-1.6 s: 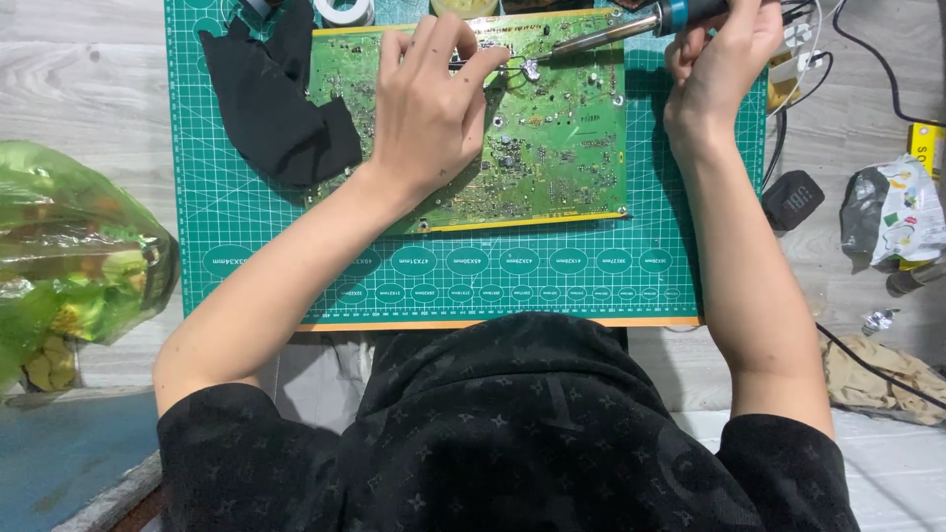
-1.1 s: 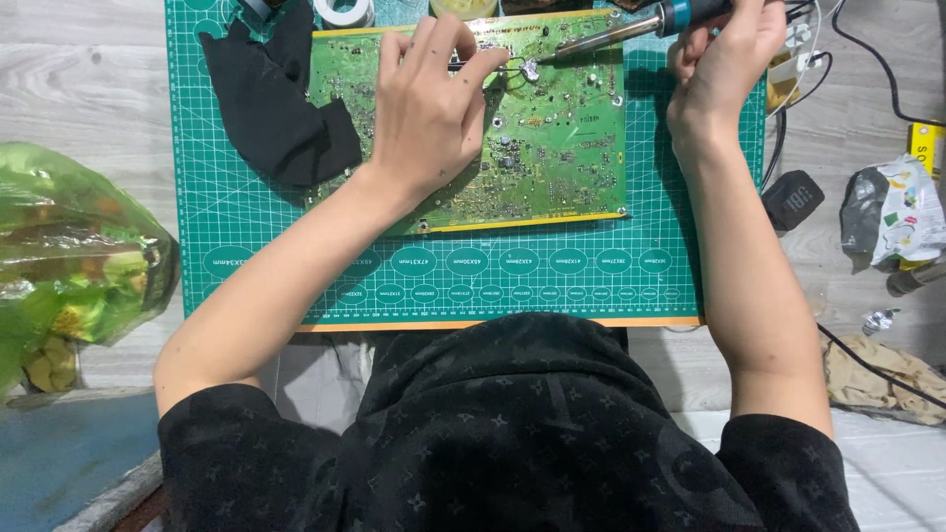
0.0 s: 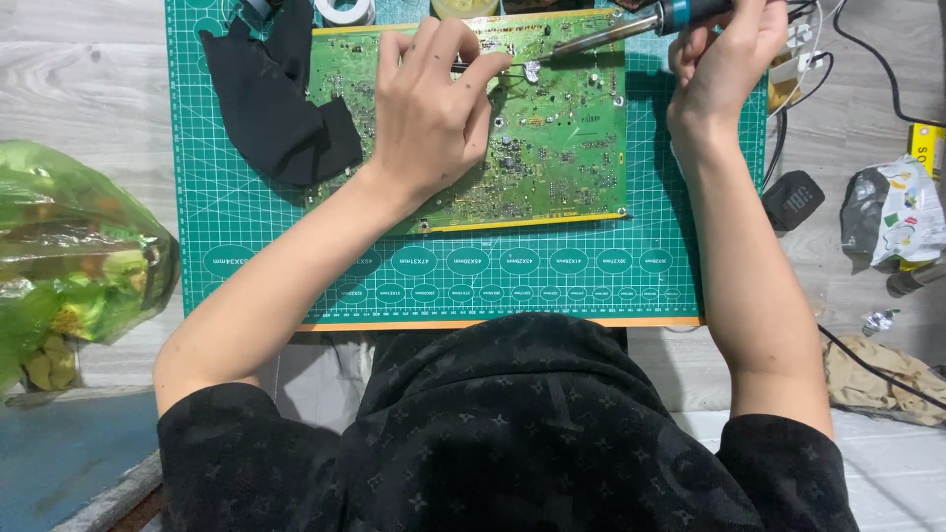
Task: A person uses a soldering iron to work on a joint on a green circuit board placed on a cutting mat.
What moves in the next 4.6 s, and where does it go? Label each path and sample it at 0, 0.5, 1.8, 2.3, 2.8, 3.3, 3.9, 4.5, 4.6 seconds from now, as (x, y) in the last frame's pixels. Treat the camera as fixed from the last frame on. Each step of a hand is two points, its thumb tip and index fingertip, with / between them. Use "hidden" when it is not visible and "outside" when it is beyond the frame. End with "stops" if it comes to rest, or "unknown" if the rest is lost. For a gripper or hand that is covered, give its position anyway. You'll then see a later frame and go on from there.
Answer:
curved metal tweezers: (458, 68) (474, 78) (450, 64) stops
right hand: outside outside outside/(707, 4) outside outside outside stops

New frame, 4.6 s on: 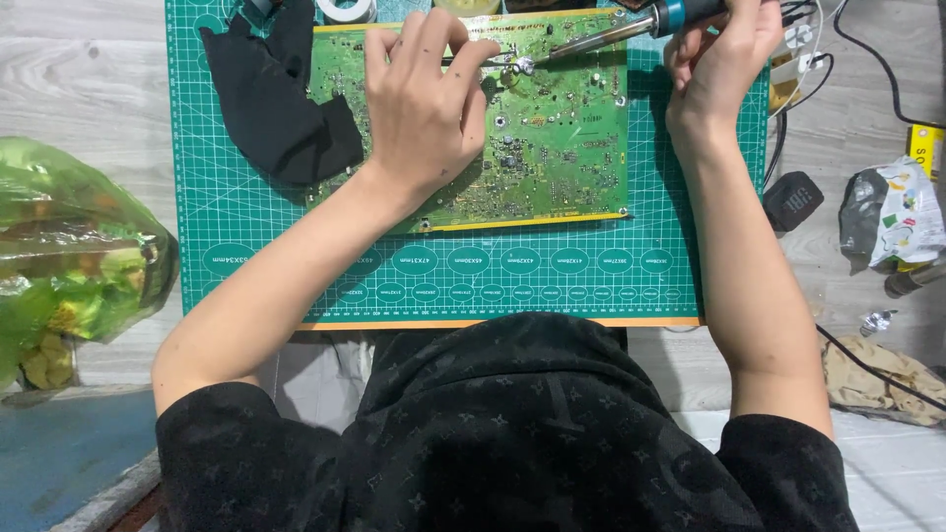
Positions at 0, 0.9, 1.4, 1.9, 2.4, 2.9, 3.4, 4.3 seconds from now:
right hand: outside outside/(718, 1) outside/(711, 2) outside/(709, 8) outside/(706, 7) outside/(704, 11) outside/(703, 13) outside/(707, 3)

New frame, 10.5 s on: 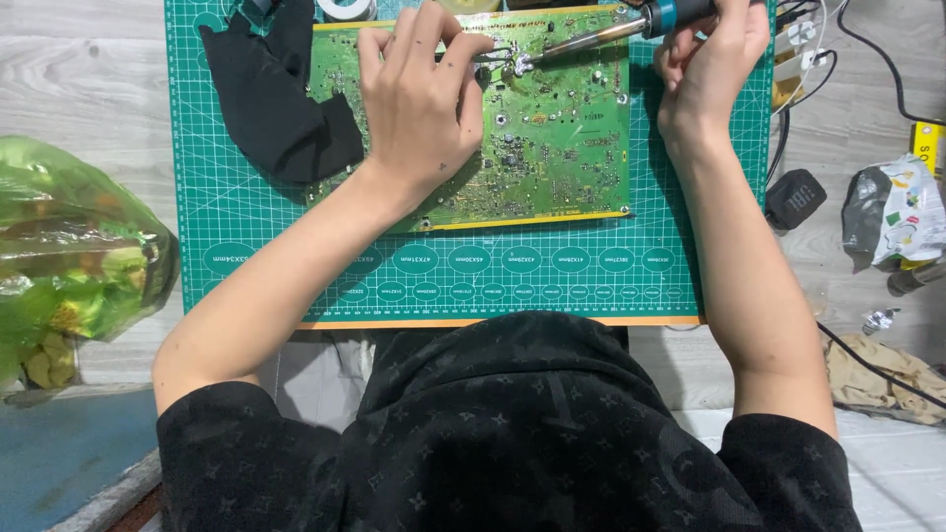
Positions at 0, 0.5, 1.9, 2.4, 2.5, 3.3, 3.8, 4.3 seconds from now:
curved metal tweezers: (440, 56) (440, 56) (449, 39) stops
left hand: (466, 64)/(483, 43) (466, 65)/(484, 42) (453, 51)/(467, 25) (452, 50)/(468, 24) (452, 50)/(468, 24) (451, 49)/(466, 25) (457, 53)/(470, 33) (459, 53)/(472, 30)

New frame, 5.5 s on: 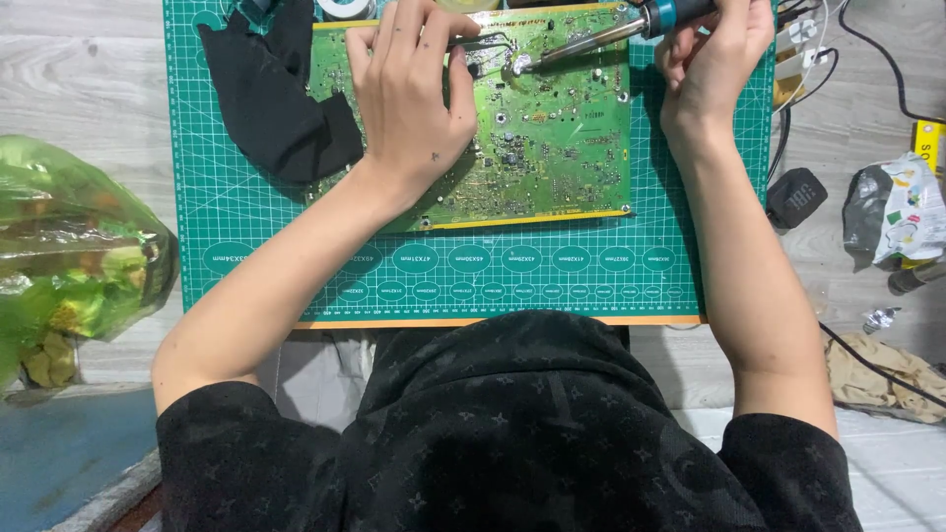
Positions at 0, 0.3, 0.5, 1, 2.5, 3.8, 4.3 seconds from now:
teal-handled soldering iron: (658, 16) (660, 17) (665, 15) (666, 15) (669, 13) (680, 17) (682, 18)
curved metal tweezers: (454, 40) (454, 40) (453, 40) (453, 40) (456, 44) (466, 58) (467, 56)
left hand: (457, 53)/(470, 29) (457, 52)/(470, 30) (457, 51)/(470, 31) (457, 51)/(470, 30) (458, 53)/(471, 34) (468, 65)/(481, 52) (466, 65)/(479, 48)

